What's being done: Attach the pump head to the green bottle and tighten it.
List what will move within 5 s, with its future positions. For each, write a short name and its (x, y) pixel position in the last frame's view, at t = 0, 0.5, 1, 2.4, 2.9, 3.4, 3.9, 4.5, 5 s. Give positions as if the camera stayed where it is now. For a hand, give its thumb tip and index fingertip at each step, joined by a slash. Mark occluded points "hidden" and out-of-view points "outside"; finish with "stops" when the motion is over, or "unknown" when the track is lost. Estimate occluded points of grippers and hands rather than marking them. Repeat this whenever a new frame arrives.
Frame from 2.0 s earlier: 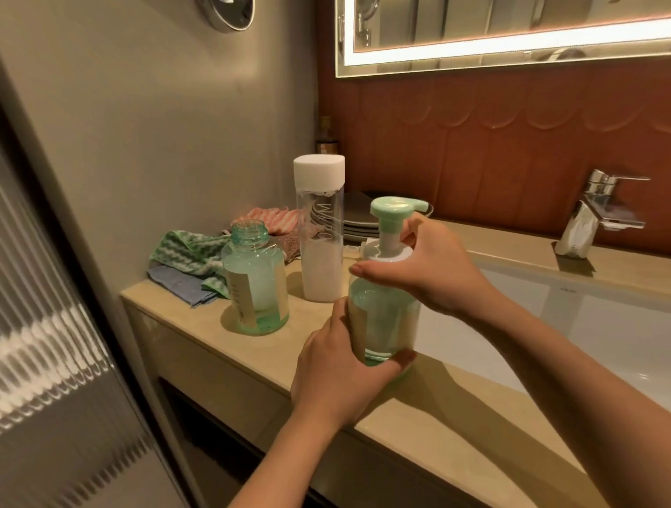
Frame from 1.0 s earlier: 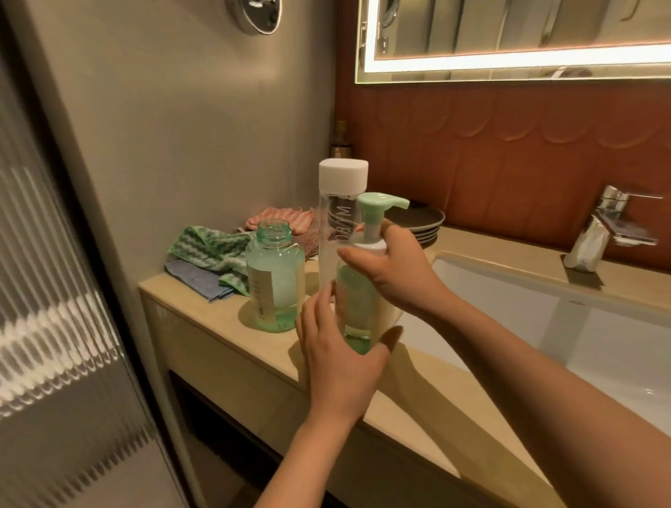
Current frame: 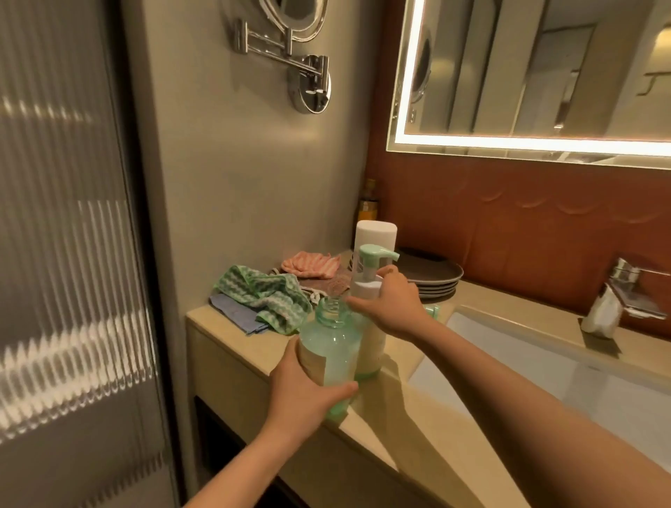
green translucent bottle: (330, 356) (431, 382) (432, 379) (430, 377) (431, 382) stops
green pump head with white collar: (431, 311) (431, 311) (419, 306) (495, 273) (481, 324) (480, 319) (484, 323) (477, 324) (487, 329)
left hand: (362, 387)/(322, 334) (468, 423)/(414, 351) (466, 426)/(407, 349) (467, 416)/(390, 345) (468, 420)/(392, 349) (468, 423)/(393, 351) (459, 421)/(386, 346) (459, 423)/(394, 351) (461, 421)/(391, 361)
right hand: (339, 297)/(374, 274) (442, 325)/(436, 298) (423, 305)/(436, 304) (468, 227)/(461, 204) (442, 279)/(431, 260) (415, 323)/(403, 314) (425, 329)/(409, 323) (427, 341)/(421, 311) (438, 325)/(419, 303)

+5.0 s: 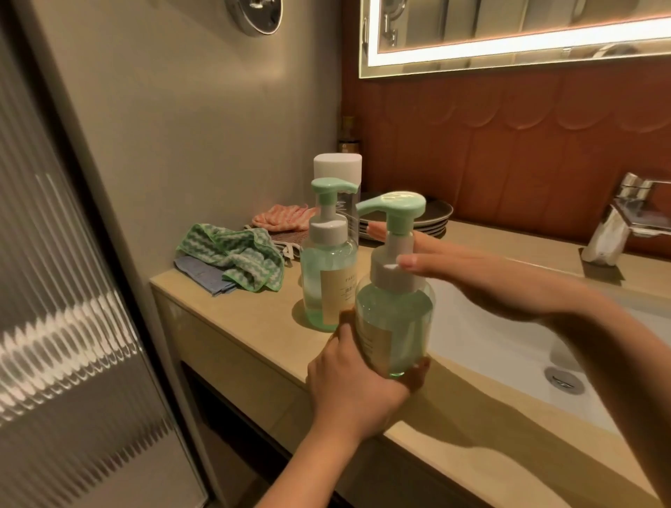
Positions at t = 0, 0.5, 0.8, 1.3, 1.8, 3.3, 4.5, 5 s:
left hand: (431, 364)/(361, 308) (435, 359)/(356, 293) (430, 364)/(357, 297) (436, 359)/(361, 297) (429, 362)/(354, 297) (431, 369)/(348, 289) (434, 365)/(356, 295) (426, 358)/(361, 308)
right hand: (391, 257)/(369, 233) (343, 269)/(377, 245) (389, 281)/(366, 244) (357, 279)/(351, 229) (359, 267)/(385, 237) (379, 277)/(363, 253) (351, 266)/(394, 256) (377, 276)/(345, 252)

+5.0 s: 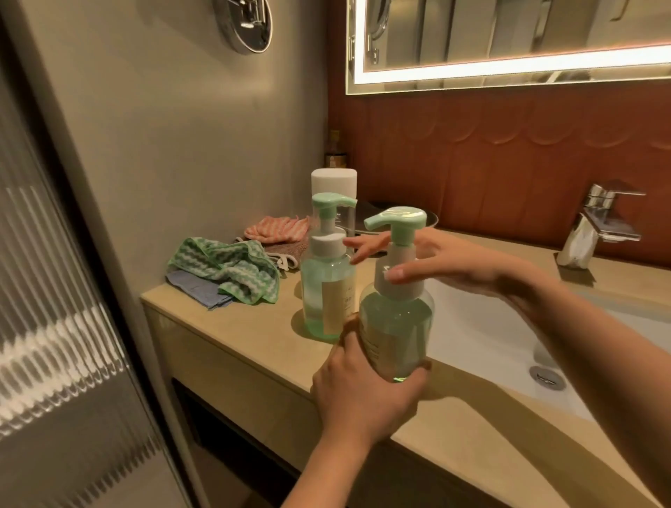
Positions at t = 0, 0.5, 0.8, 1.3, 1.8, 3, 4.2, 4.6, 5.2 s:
left hand: (427, 363)/(361, 317) (433, 362)/(348, 301) (438, 363)/(358, 305) (430, 363)/(355, 303) (421, 364)/(370, 321) (430, 355)/(352, 302) (430, 355)/(353, 303) (424, 362)/(357, 307) (432, 357)/(344, 302)
right hand: (381, 286)/(349, 264) (356, 266)/(357, 273) (375, 252)/(379, 282) (437, 271)/(425, 285) (364, 297)/(352, 290) (352, 279)/(352, 250) (372, 263)/(355, 268) (360, 288)/(378, 260) (353, 266)/(360, 276)

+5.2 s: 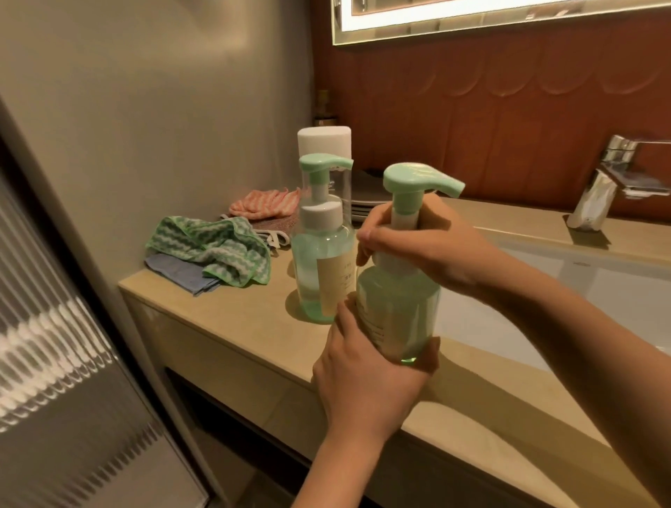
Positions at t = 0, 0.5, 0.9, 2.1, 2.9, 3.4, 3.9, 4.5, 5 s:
green translucent bottle: (397, 312) (396, 313) (397, 303) (393, 290) (395, 288) (391, 296) (396, 310) (393, 315) (392, 299)
left hand: (446, 338)/(343, 280) (460, 339)/(372, 272) (438, 317)/(381, 239) (440, 278)/(359, 244) (439, 281)/(351, 240) (437, 291)/(344, 249) (439, 306)/(386, 227) (426, 307)/(392, 241) (432, 296)/(364, 251)
right hand: (352, 238)/(361, 250) (345, 231)/(371, 247) (350, 241)/(363, 242) (411, 247)/(391, 207) (359, 241)/(339, 239) (340, 229)/(368, 233) (356, 251)/(361, 250) (351, 248)/(357, 242) (355, 214)/(362, 232)

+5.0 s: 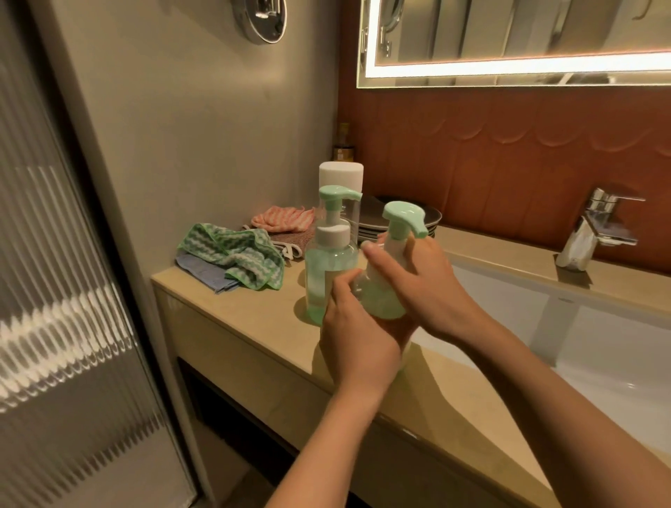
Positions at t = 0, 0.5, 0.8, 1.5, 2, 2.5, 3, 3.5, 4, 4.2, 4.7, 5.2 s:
green translucent bottle: (384, 309) (386, 303) (384, 305) (386, 305) (388, 304) (380, 299) (382, 295) (383, 292) (371, 287) (352, 280) (323, 283) (318, 284)
green pump head with white collar: (401, 230) (391, 233) (392, 229) (392, 232) (391, 237) (390, 226) (389, 227) (390, 227) (375, 221) (354, 218) (320, 212) (323, 226)
left hand: (417, 309)/(365, 268) (424, 304)/(364, 267) (420, 310)/(359, 271) (422, 304)/(364, 274) (429, 304)/(368, 266) (408, 299)/(348, 259) (413, 292)/(362, 263) (414, 293)/(361, 261) (393, 279)/(347, 255) (347, 281)/(326, 252) (325, 276)/(303, 250) (354, 308)/(286, 282)
right hand: (359, 238)/(364, 252) (364, 263)/(376, 246) (346, 258)/(384, 234) (350, 266)/(383, 251) (377, 285)/(361, 261) (345, 264)/(403, 263) (365, 263)/(373, 247) (369, 263)/(369, 243) (354, 260)/(362, 232) (331, 255)/(347, 240) (299, 242)/(327, 231) (357, 266)/(379, 246)

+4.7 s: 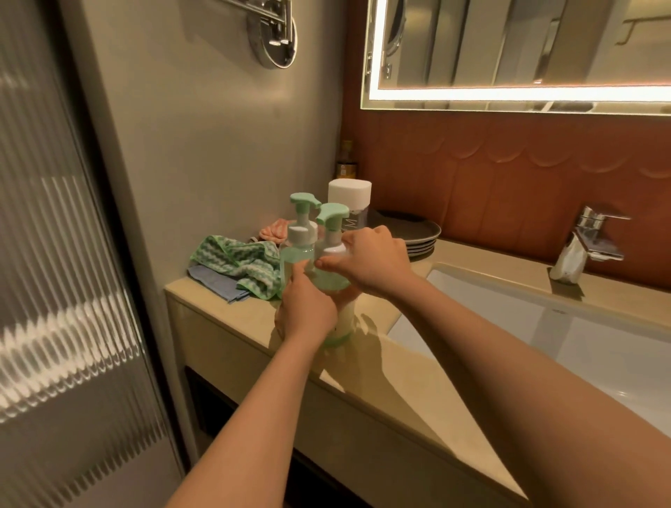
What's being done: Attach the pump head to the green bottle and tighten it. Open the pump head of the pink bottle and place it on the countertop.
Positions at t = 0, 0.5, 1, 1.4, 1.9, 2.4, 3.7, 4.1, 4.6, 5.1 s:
left hand: (335, 287)/(314, 263) (364, 318)/(299, 293) (555, 377)/(496, 333) outside outside outside outside outside outside outside
right hand: (313, 255)/(337, 245) (369, 279)/(386, 260) (629, 317)/(592, 288) outside outside outside outside outside outside outside

